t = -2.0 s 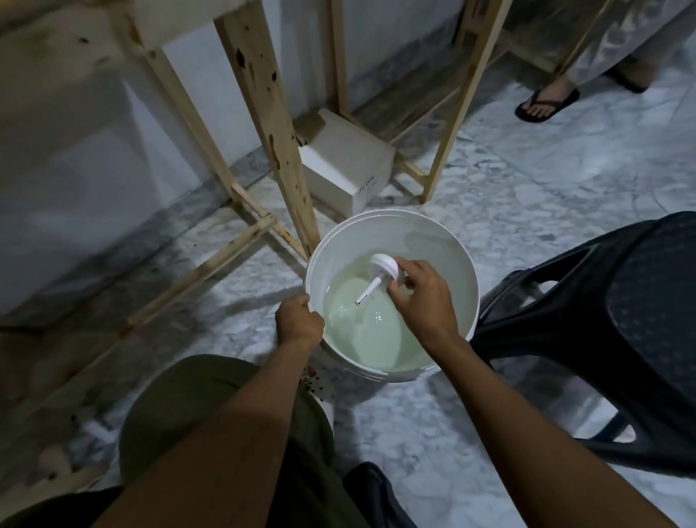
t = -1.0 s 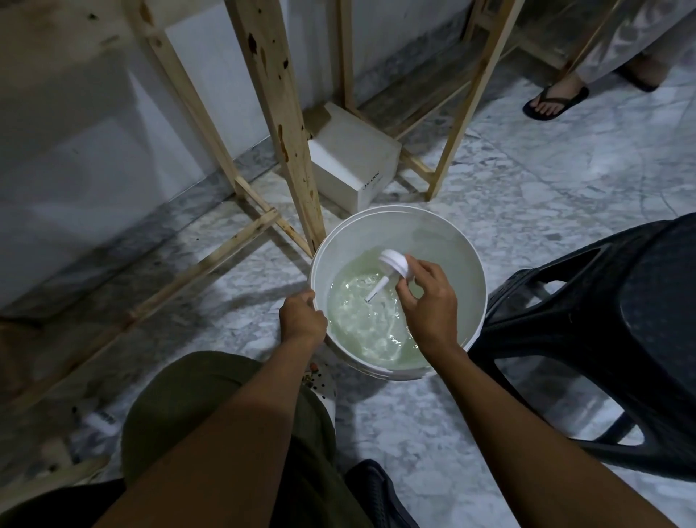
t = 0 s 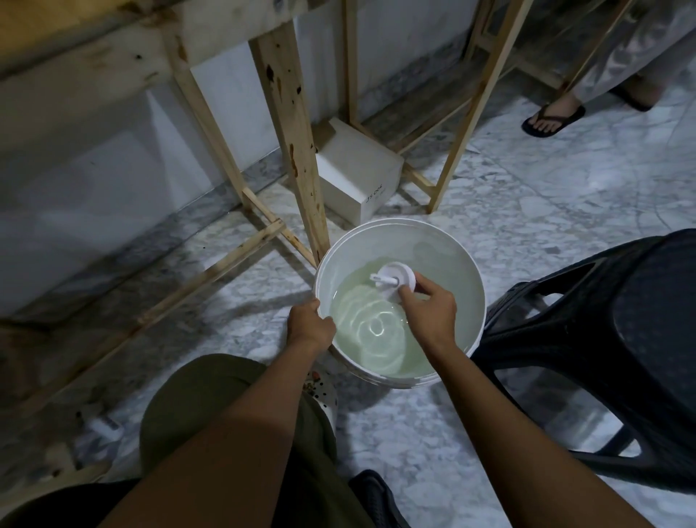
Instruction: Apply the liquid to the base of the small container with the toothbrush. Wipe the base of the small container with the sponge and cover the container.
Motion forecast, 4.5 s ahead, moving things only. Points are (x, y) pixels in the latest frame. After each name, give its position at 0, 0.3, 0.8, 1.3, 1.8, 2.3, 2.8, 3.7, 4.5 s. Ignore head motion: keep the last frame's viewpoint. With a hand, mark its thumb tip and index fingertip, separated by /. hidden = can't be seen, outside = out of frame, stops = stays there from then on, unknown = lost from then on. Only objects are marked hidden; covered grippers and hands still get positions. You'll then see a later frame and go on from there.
white round container base with stem: (395, 279) (377, 264) (189, 174) hidden hidden outside outside outside outside
left hand: (331, 318)/(319, 304) (375, 302)/(341, 259) (219, 216)/(156, 140) unknown
right hand: (404, 283)/(402, 272) (392, 266)/(394, 267) (231, 173)/(238, 181) unknown

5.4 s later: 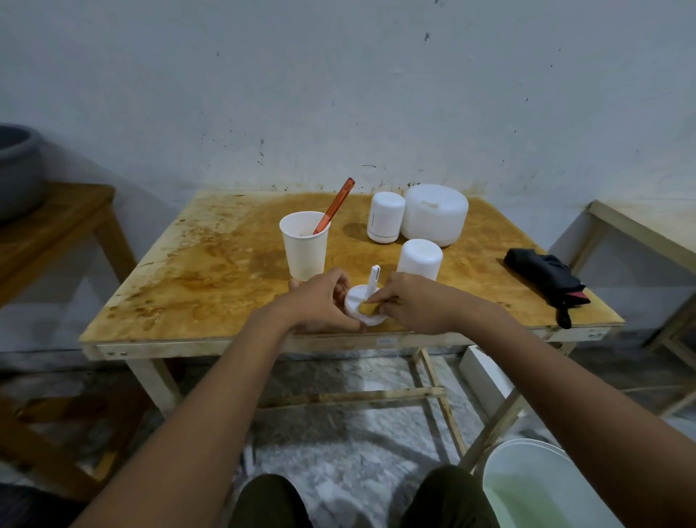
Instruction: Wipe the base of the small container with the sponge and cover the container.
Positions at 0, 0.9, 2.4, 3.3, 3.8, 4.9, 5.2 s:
yellow cloth: (369, 308) (357, 308) (380, 295) (391, 289) (379, 265) (369, 294) (374, 297)
left hand: (368, 323)/(353, 289) (364, 317)/(350, 302) (369, 320)/(374, 292) (370, 319)/(363, 286) (367, 319)/(361, 295) (360, 316)/(365, 288) (376, 319)/(369, 284)
right hand: (380, 302)/(362, 301) (369, 305)/(356, 315) (388, 291)/(370, 297) (384, 265)/(366, 264) (383, 289)/(370, 263) (387, 329)/(364, 304) (384, 308)/(369, 299)

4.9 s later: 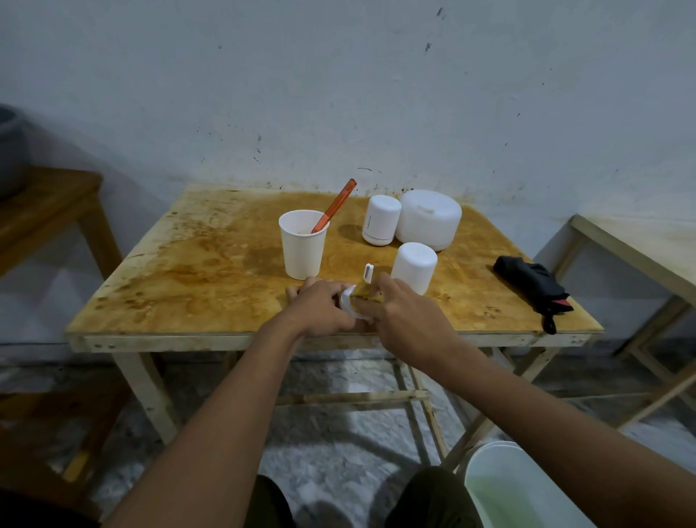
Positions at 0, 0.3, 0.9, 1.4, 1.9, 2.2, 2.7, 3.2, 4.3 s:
yellow cloth: (365, 294) (370, 297) (370, 303) (378, 299) (380, 253) (372, 260) (385, 268) (395, 304) (375, 282)
left hand: (356, 315)/(360, 288) (372, 319)/(364, 285) (374, 314)/(362, 286) (371, 320)/(360, 275) (374, 316)/(360, 281) (376, 315)/(361, 282) (374, 315)/(358, 284) (374, 317)/(359, 282) (362, 306)/(354, 287)
right hand: (382, 329)/(360, 304) (381, 309)/(366, 299) (380, 298)/(376, 307) (388, 293)/(369, 290) (393, 257)/(374, 242) (385, 261)/(368, 248) (393, 282)/(369, 267) (387, 277)/(365, 274) (384, 307)/(369, 282)

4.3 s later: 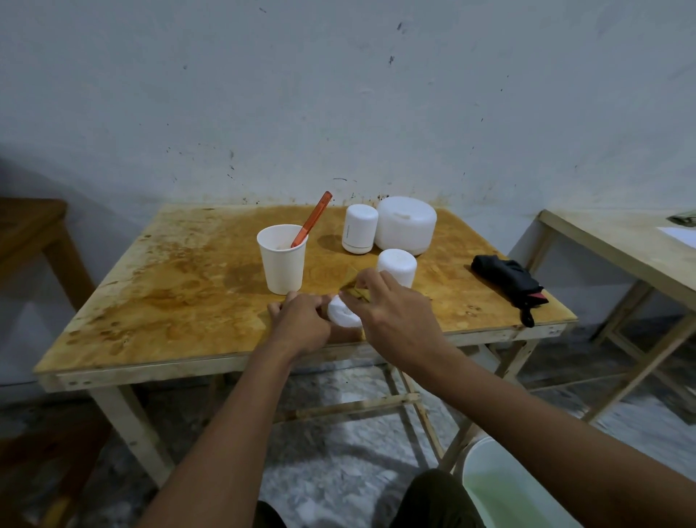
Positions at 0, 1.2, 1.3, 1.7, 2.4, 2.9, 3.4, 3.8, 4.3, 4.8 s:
white round container base with stem: (344, 312) (351, 296) (351, 296) (351, 296) (354, 297) (352, 308) hidden hidden hidden hidden
small white cylindrical container cover: (397, 267) (397, 267) (397, 267) (397, 267) (386, 246) (363, 277) stops
yellow cloth: (357, 292) (453, 266) (452, 271) (465, 284) stops
left hand: (346, 316)/(338, 297) (369, 308)/(339, 280) (370, 309)/(340, 281) (366, 305)/(339, 281) (363, 307)/(339, 278) (356, 309)/(336, 283) (351, 312)/(335, 286) (348, 311)/(337, 284) (347, 308)/(338, 281) (350, 309)/(341, 279)
right hand: (368, 315)/(351, 292) (457, 275)/(452, 261) (455, 278)/(448, 265) (400, 257)/(410, 240) (381, 241)/(393, 218) (351, 279)/(366, 242) (345, 285)/(358, 243) (347, 286)/(359, 244) (346, 284)/(358, 243) (351, 283)/(362, 244)

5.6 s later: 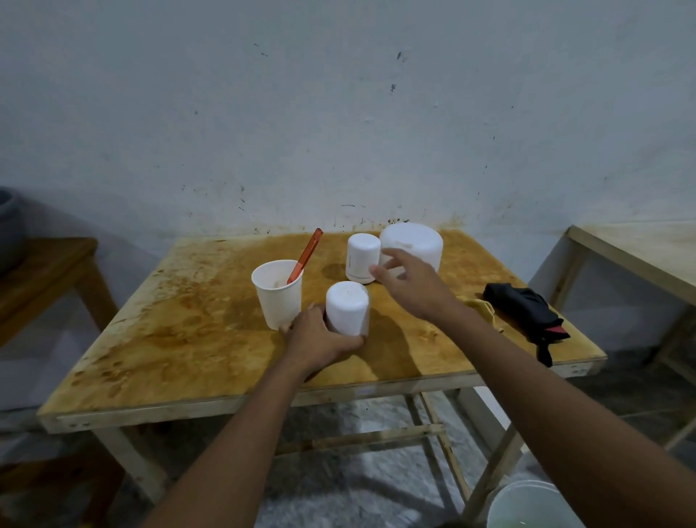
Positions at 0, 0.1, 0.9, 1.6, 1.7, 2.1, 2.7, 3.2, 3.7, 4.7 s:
small white cylindrical container cover: (348, 309) (346, 307) (348, 310) (348, 310) (348, 311) (339, 317) (167, 338) (127, 335) (136, 329) (123, 328)
small white cylindrical container: (362, 257) (362, 257) (352, 254) (345, 262) (348, 263) (368, 269) (244, 315) (167, 282) (152, 279) (157, 289)
left hand: (366, 334)/(339, 306) (365, 329)/(337, 302) (365, 340)/(341, 307) (367, 339)/(341, 307) (363, 341)/(340, 307) (356, 350)/(334, 308) (207, 373)/(168, 335) (156, 356)/(111, 337) (153, 347)/(111, 329) (143, 345)/(72, 325)
right hand: (372, 263)/(382, 247) (368, 253)/(383, 233) (343, 268)/(363, 238) (325, 282)/(352, 250) (326, 282)/(354, 252) (346, 293)/(376, 260) (220, 345)/(255, 282) (143, 309)/(184, 263) (130, 316)/(170, 266) (164, 318)/(178, 289)

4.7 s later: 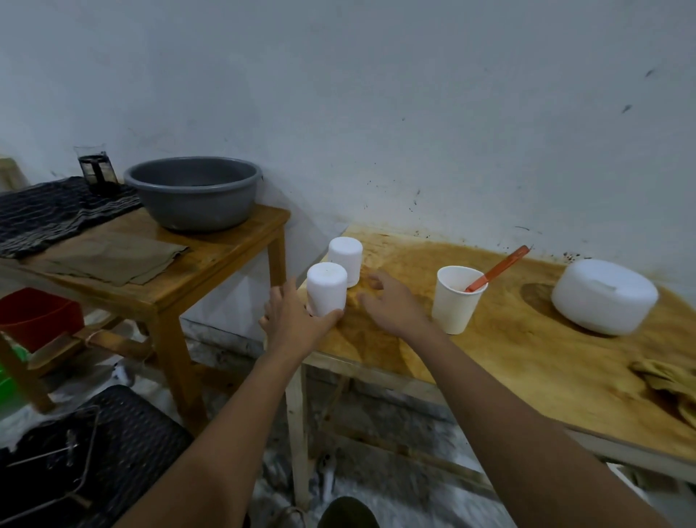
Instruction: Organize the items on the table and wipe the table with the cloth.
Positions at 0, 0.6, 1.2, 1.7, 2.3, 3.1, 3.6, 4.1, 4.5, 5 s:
large white round container: (604, 296) (604, 296) (595, 298) (609, 267) (501, 181) (366, 215) (366, 232) stops
left hand: (340, 307)/(295, 276) (581, 307)/(569, 301) (593, 271)/(555, 284) (610, 237)/(579, 253) (498, 149)/(480, 176) (359, 202)/(348, 223) (357, 216)/(342, 228) (358, 217)/(341, 227) (367, 186)/(353, 186) (449, 237)/(436, 218)
right hand: (357, 290)/(368, 269) (628, 306)/(620, 304) (633, 281)/(638, 298) (661, 241)/(645, 260) (536, 152)/(519, 179) (380, 199)/(392, 215) (381, 219)/(396, 232) (378, 220)/(397, 226) (385, 204)/(402, 202) (483, 213)/(480, 202)

